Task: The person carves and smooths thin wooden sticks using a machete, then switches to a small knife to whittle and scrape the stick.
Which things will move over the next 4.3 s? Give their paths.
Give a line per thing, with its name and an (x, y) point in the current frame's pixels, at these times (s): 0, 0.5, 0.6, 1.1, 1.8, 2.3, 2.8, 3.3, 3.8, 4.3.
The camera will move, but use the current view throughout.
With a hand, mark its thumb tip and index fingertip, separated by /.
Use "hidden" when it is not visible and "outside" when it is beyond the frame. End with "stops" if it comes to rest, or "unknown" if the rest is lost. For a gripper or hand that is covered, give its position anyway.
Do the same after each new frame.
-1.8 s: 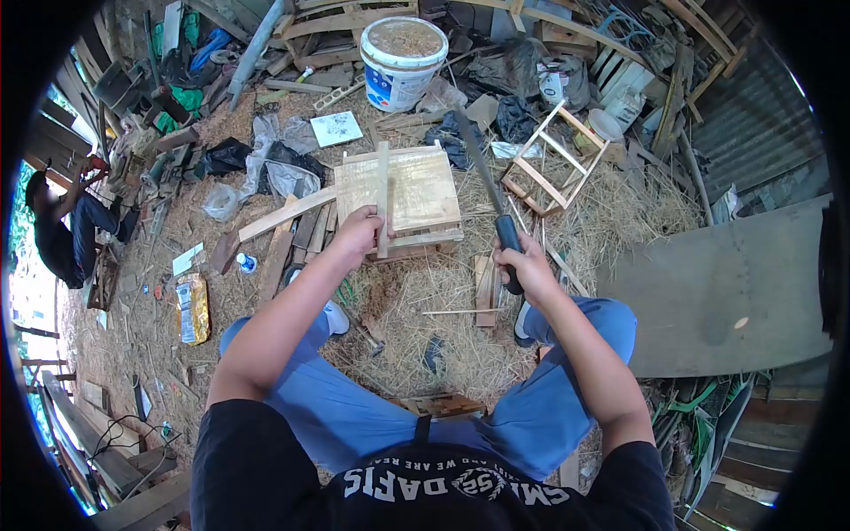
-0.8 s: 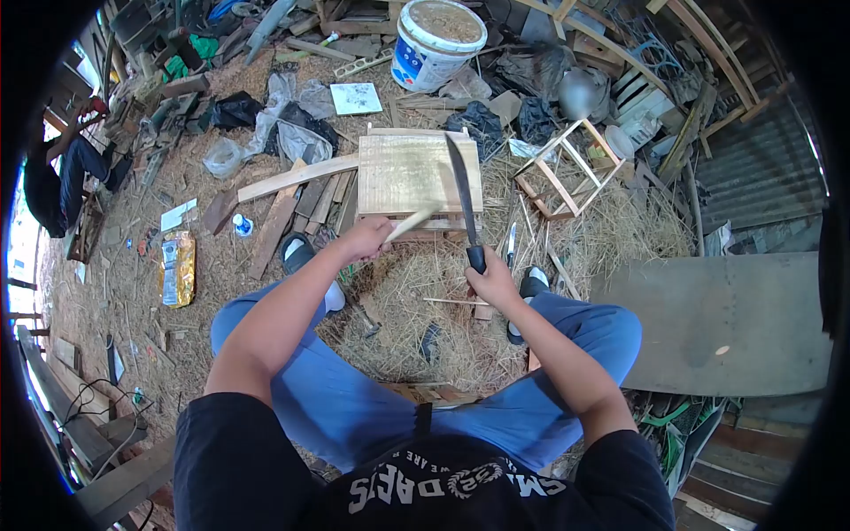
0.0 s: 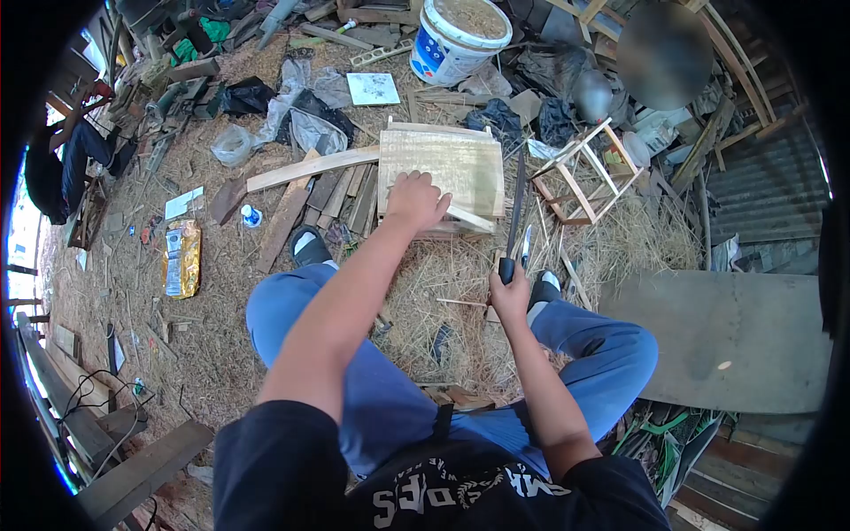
machete with black handle: (515, 216) (495, 223) (496, 223) (483, 243) (493, 264) (475, 280) (472, 281) (466, 286) (506, 281) (531, 290)
thin pale wooden stick: (444, 208) (430, 194) (431, 193) (433, 202) (432, 204) (433, 204) (433, 204) (433, 203) (433, 202) (456, 204)
left hand: (441, 202)/(431, 197) (441, 186)/(430, 171) (438, 183)/(429, 159) (439, 186)/(450, 158) (442, 206)/(449, 166) unknown
right hand: (493, 273)/(500, 272) (473, 277)/(478, 274) (471, 274)/(477, 274) (457, 285)/(466, 297) (465, 310)/(475, 318) (452, 326)/(463, 331) (455, 326)/(466, 330) (450, 331)/(461, 336) (470, 320)/(472, 332) (485, 321)/(485, 331)

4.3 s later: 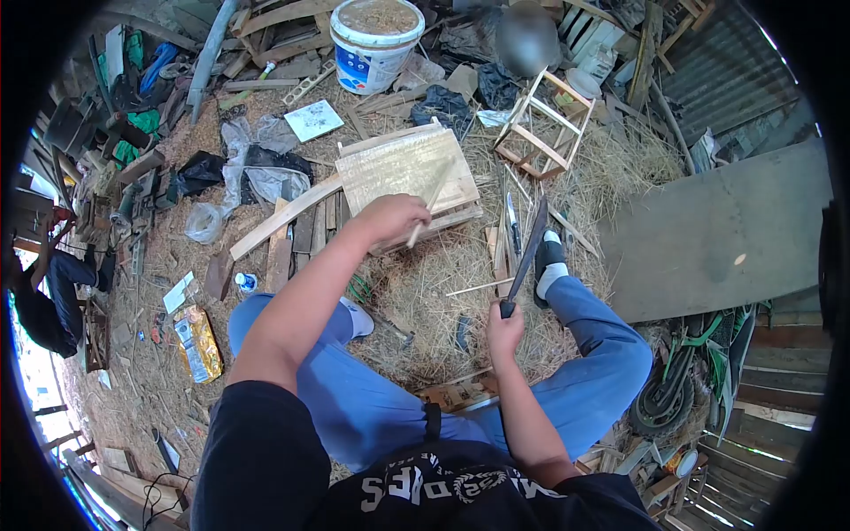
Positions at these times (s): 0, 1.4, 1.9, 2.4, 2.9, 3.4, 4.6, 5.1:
machete with black handle: (529, 258) (468, 253) (463, 236) (458, 252) (442, 242) (437, 240) (428, 236) (423, 232)
thin pale wooden stick: (429, 204) (367, 217) (365, 218) (363, 219) (362, 220) hidden (360, 220) (360, 219)
left hand: (415, 220)/(426, 222) (362, 212)/(346, 185) (388, 195)/(382, 167) (386, 184)/(372, 156) (380, 181)/(366, 156) unknown
right hand: (496, 302)/(499, 311) (457, 302)/(465, 310) (456, 281)/(458, 283) (471, 273)/(464, 293) (460, 260)/(457, 272) (453, 257)/(448, 269) (436, 265)/(445, 269) (438, 270)/(450, 270)

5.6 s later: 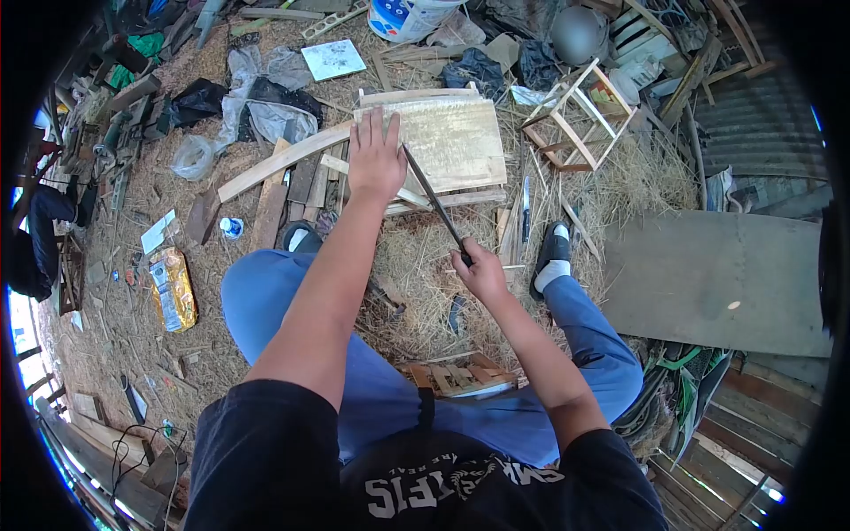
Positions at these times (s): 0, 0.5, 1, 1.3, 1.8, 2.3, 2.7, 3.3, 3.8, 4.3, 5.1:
machete with black handle: (437, 206) (441, 207) (466, 154) (459, 126) (430, 122) (430, 122) (425, 118) (477, 167) (564, 226) (462, 127) (442, 117)
thin pale wooden stick: (375, 181) (377, 186) (379, 201) (378, 207) (375, 210) (377, 204) (381, 196) (379, 186) (410, 251) stops
thin pale wooden stick: (420, 100) (420, 100) (420, 100) (420, 100) (422, 98) (414, 101) (451, 123) (503, 169) (571, 201) (436, 131) (381, 113)
left hand: (403, 146)/(395, 112) (404, 145)/(394, 112) (403, 145)/(394, 112) (405, 144)/(394, 109) (411, 147)/(404, 110) (409, 148)/(403, 111) (403, 141)/(392, 116) (396, 149)/(373, 127) (440, 207)/(423, 193) (311, 111)/(323, 116) (372, 98)/(376, 93)
right hand: (453, 255)/(467, 254) (452, 255)/(466, 257) (474, 197)/(486, 198) (472, 160)/(490, 154) (454, 98)/(462, 95) (441, 95)/(442, 88) (473, 140)/(493, 125) (509, 223)/(526, 213) (557, 250)/(557, 259) (459, 172)/(479, 175) (444, 152)/(469, 141)

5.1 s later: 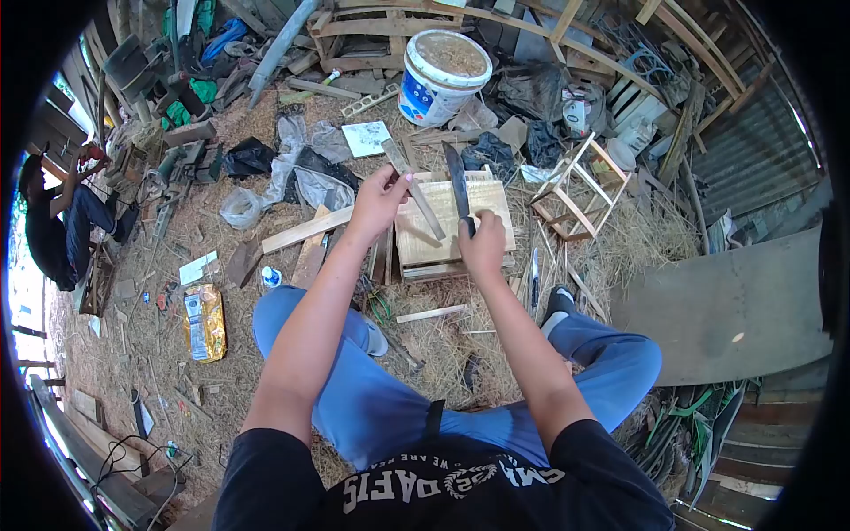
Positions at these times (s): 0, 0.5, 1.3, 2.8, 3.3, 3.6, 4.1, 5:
machete with black handle: (461, 194) (491, 201) (513, 182) (590, 185) (543, 183) (538, 185) (533, 190) (519, 192)
thin pale wooden stick: (414, 190) (423, 191) (474, 190) (488, 181) (504, 194) (505, 195) (508, 198) (489, 196)
left hand: (409, 177)/(412, 173) (426, 178)/(424, 179) (477, 180)/(478, 170) (492, 173)/(487, 161) (507, 183)/(504, 166) (506, 179)/(502, 167) (509, 182)/(507, 173) (494, 188)/(493, 181)
right hand: (462, 222)/(481, 214) (500, 225)/(500, 236) (519, 247)/(516, 250) (581, 230)/(569, 240) (547, 242)/(537, 255) (543, 243)/(535, 258) (539, 247)/(529, 260) (527, 259)/(532, 260)

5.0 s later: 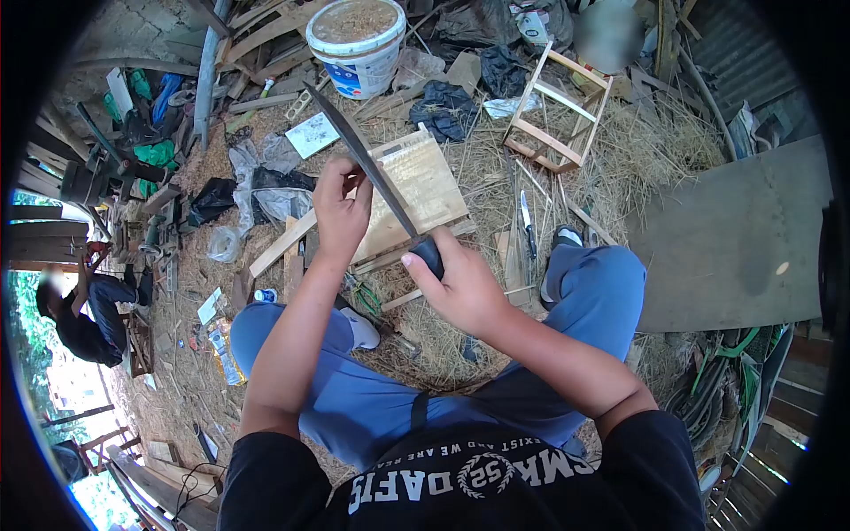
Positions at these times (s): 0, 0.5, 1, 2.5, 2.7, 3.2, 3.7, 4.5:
machete with black handle: (375, 179) (378, 178) (377, 181) (376, 180) (376, 177) (385, 183) (388, 172) (406, 196)
thin pale wooden stick: (371, 185) (374, 185) hidden hidden hidden (372, 178) (391, 188) (400, 194)
left hand: (371, 173)/(362, 168) (372, 171)/(362, 165) (375, 170)/(363, 166) (373, 171)/(361, 171) (373, 172)/(361, 170) (373, 174)/(362, 174) (342, 75)/(343, 73) (463, 67)/(456, 58)
right hand: (408, 260)/(430, 252) (411, 259)/(431, 246) (409, 262)/(430, 247) (409, 263)/(430, 253) (410, 260)/(432, 253) (411, 256)/(431, 257) (423, 246)/(444, 262) (431, 255)/(452, 272)

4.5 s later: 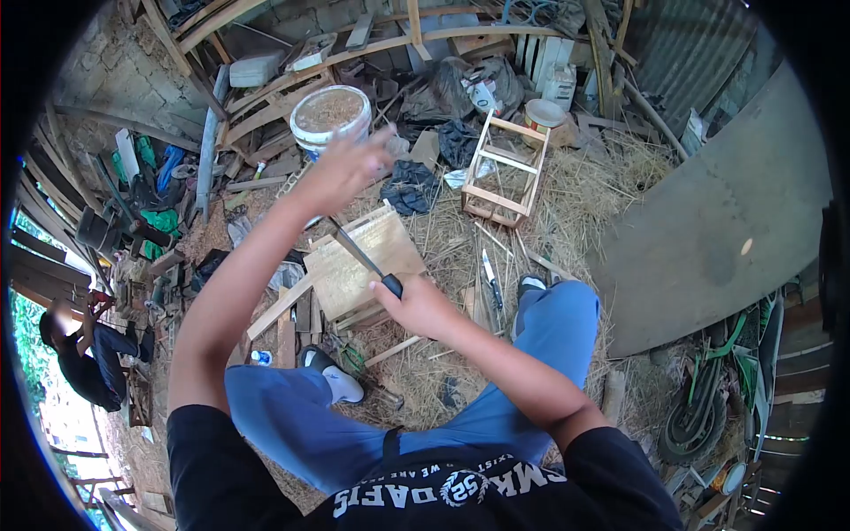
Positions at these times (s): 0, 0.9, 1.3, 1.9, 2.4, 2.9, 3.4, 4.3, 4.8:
machete with black handle: (355, 247) (350, 239) (348, 235) (352, 247) (354, 255) (354, 253) (355, 245) (351, 260) (368, 259)
thin pale wooden stick: (351, 246) (349, 247) (348, 246) (348, 247) (342, 244) (342, 238) (336, 234) (331, 250) (340, 253)
left hand: (382, 153)/(385, 146) (372, 119)/(383, 104) (343, 106)/(362, 93) (319, 98)/(350, 51) (352, 168)/(355, 163) (351, 165)/(356, 162) (352, 165)/(360, 163) (345, 195)/(355, 190) (367, 194)/(375, 188)
right hand: (374, 287)/(395, 303) (376, 287)/(397, 301) (373, 290)/(396, 304) (376, 292)/(394, 303) (376, 297)/(396, 307) (376, 292)/(399, 300) (378, 284)/(400, 295) (378, 294)/(393, 297) (391, 295)/(403, 301)

